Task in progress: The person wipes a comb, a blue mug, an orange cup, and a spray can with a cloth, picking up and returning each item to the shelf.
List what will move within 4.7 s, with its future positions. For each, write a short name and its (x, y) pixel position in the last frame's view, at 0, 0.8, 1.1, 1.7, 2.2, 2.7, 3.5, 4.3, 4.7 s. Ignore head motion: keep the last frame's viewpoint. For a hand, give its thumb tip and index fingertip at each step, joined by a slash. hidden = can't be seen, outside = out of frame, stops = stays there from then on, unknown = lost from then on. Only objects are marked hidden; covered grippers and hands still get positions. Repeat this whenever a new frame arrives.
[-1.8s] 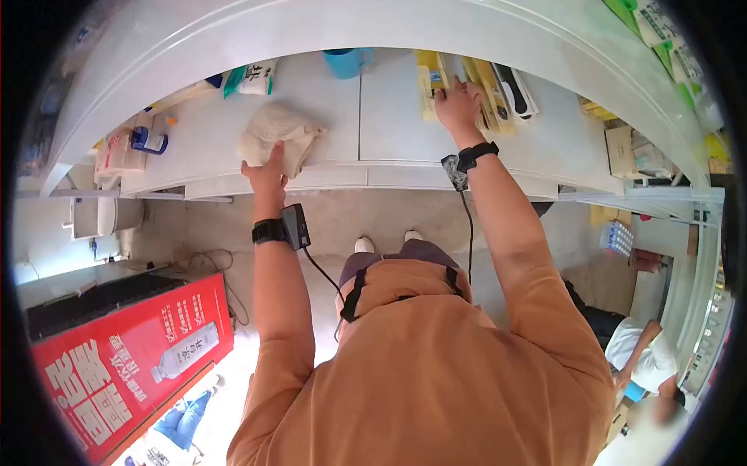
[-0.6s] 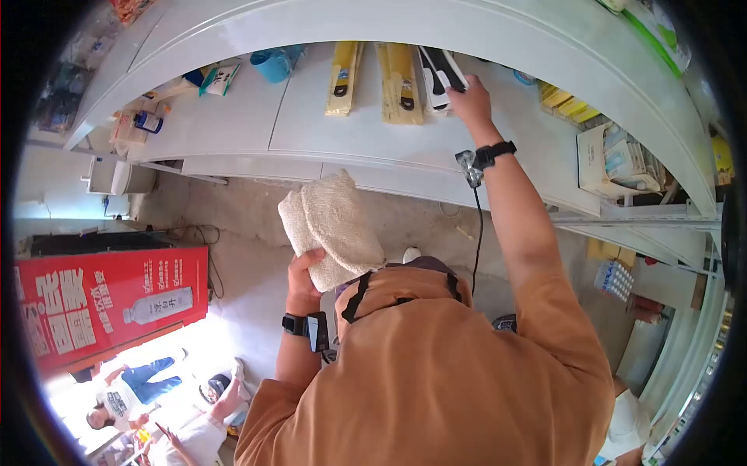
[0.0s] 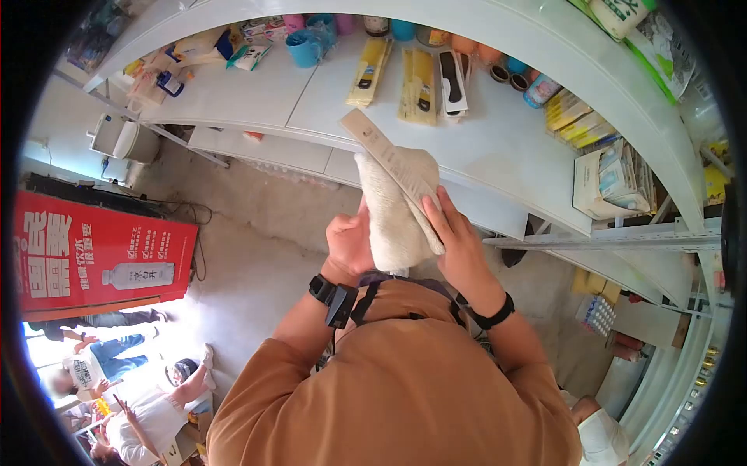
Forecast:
cream folded cloth: (394, 210) (314, 214) (344, 215) (375, 211) (404, 201) (413, 195) (361, 210) (340, 245) (312, 228)
packaged black comb: (394, 175) (321, 217) (323, 189) (402, 203) (430, 196) (438, 187) (491, 157) (456, 141) (456, 141)
left hand: (365, 218)/(389, 182) (305, 212)/(323, 193) (335, 209)/(350, 190) (371, 208)/(381, 185) (413, 206)/(412, 173) (427, 200)/(424, 172) (362, 217)/(353, 194) (343, 253)/(331, 231) (312, 234)/(308, 211)
right hand: (443, 241)/(428, 203) (399, 286)/(364, 254) (401, 258)/(365, 224) (457, 253)/(453, 217) (466, 248)/(474, 226) (468, 242)/(472, 239) (523, 175)/(527, 173) (446, 103)/(467, 90) (457, 94)/(475, 85)

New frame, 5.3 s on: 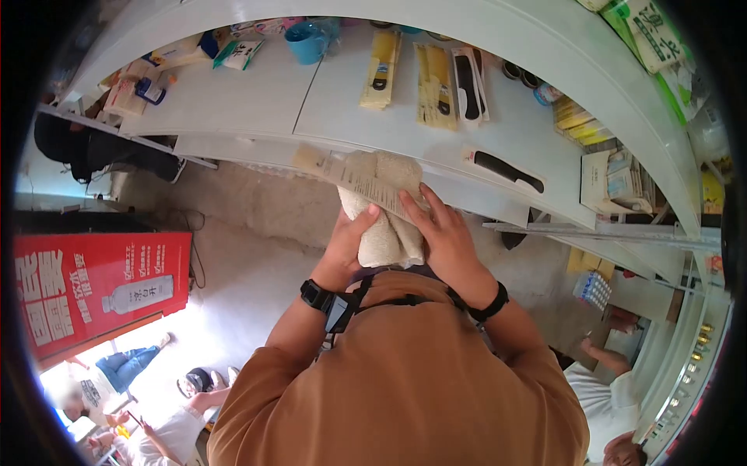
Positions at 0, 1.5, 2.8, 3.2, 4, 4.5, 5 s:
cream folded cloth: (383, 212) (292, 255) (298, 246) (296, 249) (289, 252) (286, 259) (297, 248)
packaged black comb: (362, 184) (279, 253) (282, 247) (281, 249) (275, 250) (272, 257) (285, 245)
stack of packaged yellow combs: (435, 86) (432, 81) (433, 85) (433, 80) (433, 77) (425, 71) (415, 74)
left hand: (378, 205)/(380, 182) (279, 260)/(281, 247) (286, 253)/(288, 240) (284, 256)/(285, 243) (278, 257)/(281, 245) (275, 265)/(277, 254) (285, 250)/(289, 238)
right hand: (428, 230)/(406, 195) (426, 73)/(444, 64) (429, 70)/(450, 70) (416, 79)/(450, 69) (411, 85)/(435, 71) (402, 70)/(440, 67) (425, 89)/(427, 75)

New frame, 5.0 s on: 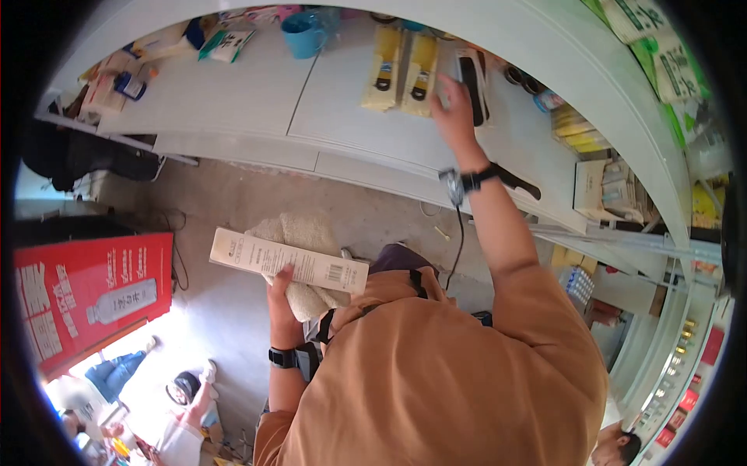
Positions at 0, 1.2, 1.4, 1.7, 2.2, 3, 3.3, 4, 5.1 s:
cream folded cloth: (301, 262) (475, 240) (500, 243) (483, 234) (470, 238) (399, 244) (389, 258) (372, 268) (368, 219)
packaged black comb: (289, 261) (555, 236) (550, 249) (560, 263) (518, 256) (542, 195) (533, 188) (520, 202) (520, 202)
packaged black comb: (472, 87) (472, 87) (472, 87) (472, 87) (472, 87) (472, 87) (472, 87) (472, 80) (397, 215)
left hand: (289, 267)/(290, 251) (477, 217)/(461, 193) (499, 236)/(485, 203) (469, 243)/(474, 199) (469, 243)/(456, 203) (401, 250)/(379, 218) (394, 262)/(372, 231) (377, 264)/(357, 237) (366, 209)/(361, 179)
right hand: (436, 94)/(439, 80) (521, 247)/(524, 222) (521, 249)/(516, 227) (535, 255)/(530, 235) (512, 270)/(502, 250) (524, 201)/(521, 179) (520, 195)/(515, 175) (465, 115)/(480, 96) (441, 279)/(430, 253)

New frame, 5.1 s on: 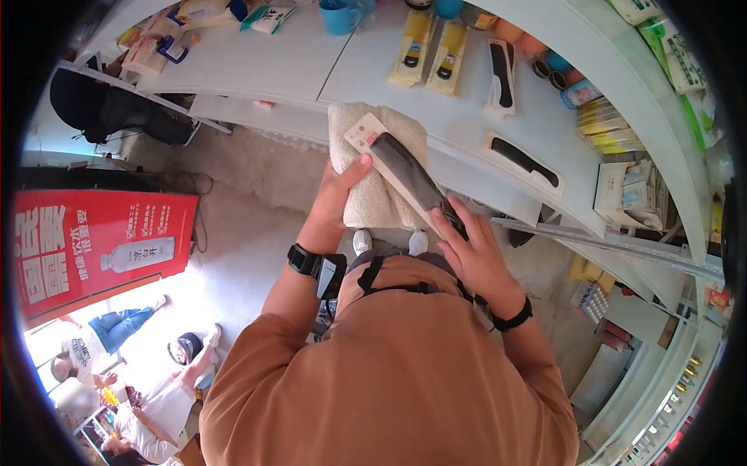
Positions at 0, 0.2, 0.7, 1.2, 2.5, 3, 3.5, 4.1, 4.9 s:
cream folded cloth: (376, 169) (393, 190) (390, 212) (362, 168) (466, 210) (436, 194) (398, 221) (402, 222) (373, 204)
packaged black comb: (406, 172) (385, 154) (402, 168) (391, 177) (462, 175) (543, 156) (522, 154) (529, 164) (529, 164)
left hand: (374, 156)/(375, 134) (387, 174)/(384, 150) (392, 211)/(391, 166) (354, 164)/(362, 138) (465, 214)/(463, 180) (419, 192)/(425, 174) (382, 223)/(377, 202) (385, 229)/(380, 206) (359, 206)/(360, 181)
right hand: (445, 244)/(435, 212) (436, 221)/(420, 186) (457, 216)/(448, 188) (419, 243)/(428, 197) (494, 221)/(495, 196) (544, 187)/(557, 162) (532, 177)/(535, 151) (493, 99)/(514, 85) (506, 143)/(511, 108)

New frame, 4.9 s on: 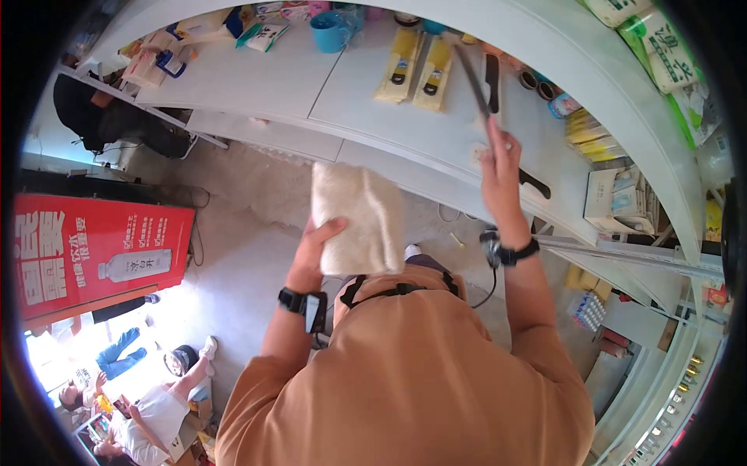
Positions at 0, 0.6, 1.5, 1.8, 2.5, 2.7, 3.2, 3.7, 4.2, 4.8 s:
cream folded cloth: (358, 219) (366, 189) (414, 253) (428, 267) (409, 268) (424, 273) (436, 279) (448, 276) (424, 280) (354, 247)
packaged black comb: (474, 89) (392, 201) (435, 250) (451, 249) (419, 240) (392, 239) (383, 248) (452, 264) (467, 256) (501, 163)
left hand: (344, 221)/(346, 197) (358, 190)/(367, 159) (404, 264)/(392, 208) (424, 286)/(402, 221) (404, 287)/(393, 232) (426, 291)/(424, 246) (433, 295)/(435, 258) (441, 291)/(426, 239) (396, 275)/(406, 254) (319, 242)/(328, 226)
right hand: (488, 156)/(492, 121) (430, 268)/(414, 236) (492, 295)/(481, 269) (502, 280)/(506, 261) (480, 270)/(490, 254) (460, 270)/(471, 252) (459, 273)/(476, 255) (511, 301)/(520, 303) (502, 297)/(502, 270) (525, 188)/(521, 167)

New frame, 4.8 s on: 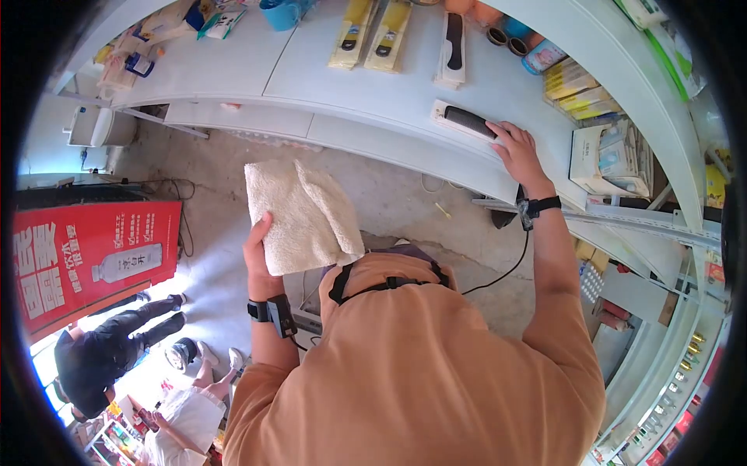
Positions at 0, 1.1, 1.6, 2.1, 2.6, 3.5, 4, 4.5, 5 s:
cream folded cloth: (303, 217) (271, 231) (296, 207) (360, 208) (372, 225) (413, 257) (356, 231) (379, 234) (383, 224)
packaged black comb: (453, 47) (454, 40) (459, 49) (339, 176) (404, 226) (436, 230) (403, 216) (326, 224) (334, 209)
left hand: (265, 213)/(279, 198) (238, 232)/(252, 216) (264, 199)/(280, 181) (350, 204)/(342, 167) (353, 228)/(342, 177) (410, 276)/(395, 206) (350, 249)/(336, 189) (377, 255)/(385, 220) (367, 243)/(381, 203)
right hand: (497, 146)/(490, 123) (458, 66)/(476, 56) (471, 71)/(482, 69) (403, 216)/(395, 176) (446, 265)/(446, 227) (493, 243)/(481, 221) (461, 233)/(431, 213) (384, 236)/(354, 210) (375, 236)/(360, 197)

